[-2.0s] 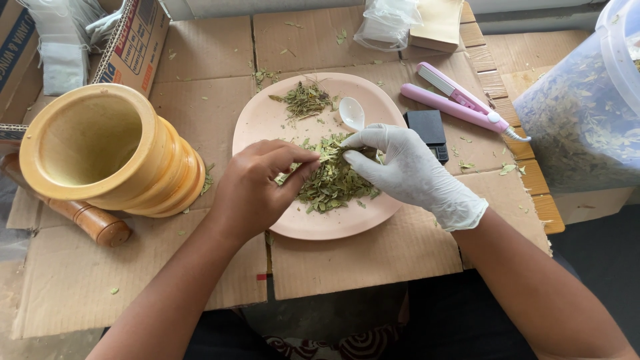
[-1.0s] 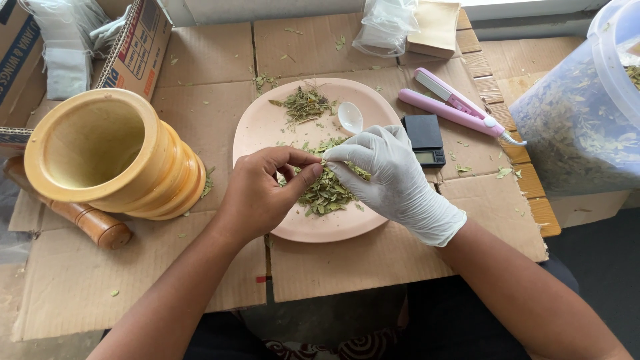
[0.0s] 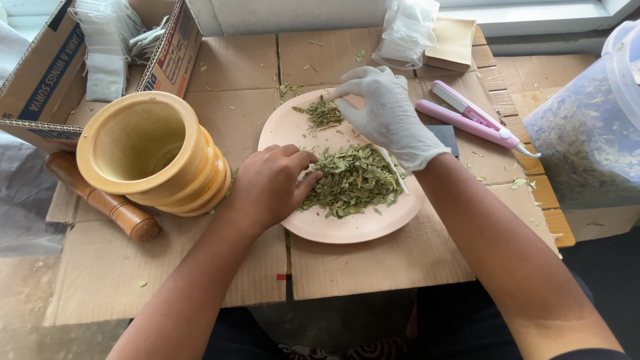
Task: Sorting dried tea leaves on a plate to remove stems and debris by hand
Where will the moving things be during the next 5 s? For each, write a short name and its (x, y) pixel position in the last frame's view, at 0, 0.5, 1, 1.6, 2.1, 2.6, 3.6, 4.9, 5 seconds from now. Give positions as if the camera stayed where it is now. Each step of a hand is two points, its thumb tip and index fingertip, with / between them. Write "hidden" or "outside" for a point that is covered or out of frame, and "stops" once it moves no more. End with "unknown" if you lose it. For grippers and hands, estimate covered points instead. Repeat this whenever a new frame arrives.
left hand: (316, 173)/(313, 163) (333, 192)/(323, 172) (331, 189)/(327, 175) (351, 183)/(346, 170) (339, 167)/(336, 163) (331, 185)/(327, 166) (332, 169)/(335, 165) (339, 173)/(337, 166) (340, 175)/(337, 166)
right hand: (339, 106)/(335, 100) (376, 176)/(361, 164) (367, 182)/(352, 168) (359, 171)/(353, 166) (353, 162)/(350, 159) (331, 110)/(327, 100) (343, 171)/(340, 166) (351, 155)/(354, 163) (352, 155)/(356, 162)

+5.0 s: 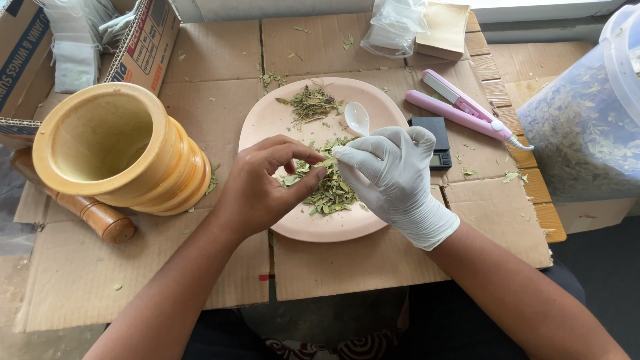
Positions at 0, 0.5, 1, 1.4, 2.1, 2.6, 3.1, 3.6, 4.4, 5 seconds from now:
left hand: (324, 171)/(321, 161) (305, 163)/(302, 153) (313, 173)/(314, 159) (316, 177)/(318, 167) (324, 173)/(329, 170) (321, 164)/(319, 158) (315, 159)/(313, 154) (307, 187)/(306, 176) (328, 198)/(327, 165) (326, 192)/(320, 169)
right hand: (336, 149)/(340, 157) (322, 101)/(324, 103) (354, 156)/(341, 149) (353, 181)/(350, 177) (343, 177)/(340, 176) (341, 165)/(337, 159) (342, 156)/(342, 156) (338, 120)/(333, 121) (347, 163)/(339, 158) (343, 177)/(342, 173)

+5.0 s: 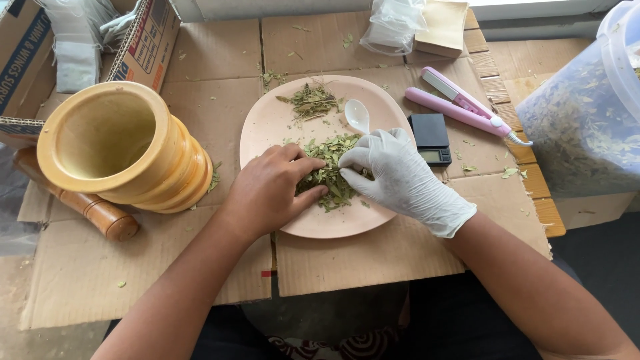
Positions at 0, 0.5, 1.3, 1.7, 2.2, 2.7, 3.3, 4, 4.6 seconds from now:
left hand: (326, 189)/(320, 167) (324, 190)/(318, 167) (323, 170)/(327, 162) (319, 165)/(322, 162) (320, 163)/(323, 160) (318, 162)/(320, 159) (306, 172)/(304, 152) (319, 191)/(313, 161) (315, 170)/(316, 164)
right hand: (344, 174)/(343, 170) (346, 179)/(343, 165) (341, 164)/(338, 163) (344, 162)/(339, 159) (339, 162)/(336, 159) (339, 160)/(335, 158) (320, 91)/(316, 88) (348, 187)/(331, 159) (344, 155)/(331, 139)

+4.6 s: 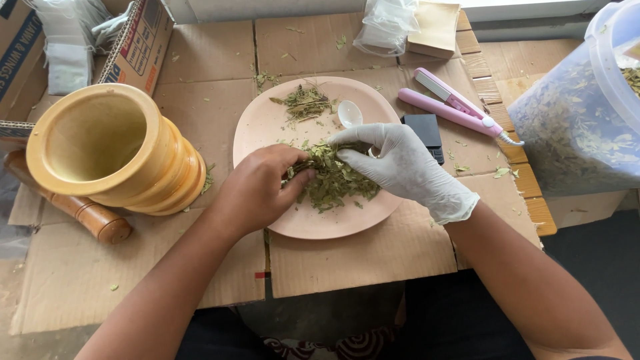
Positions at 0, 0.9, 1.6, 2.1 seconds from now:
left hand: (308, 171)/(310, 164) (302, 166)/(298, 158) (307, 184)/(299, 172) (312, 187)/(298, 188)
right hand: (337, 155)/(324, 139) (336, 175)/(323, 162) (341, 166)/(337, 164) (341, 165)/(335, 164)

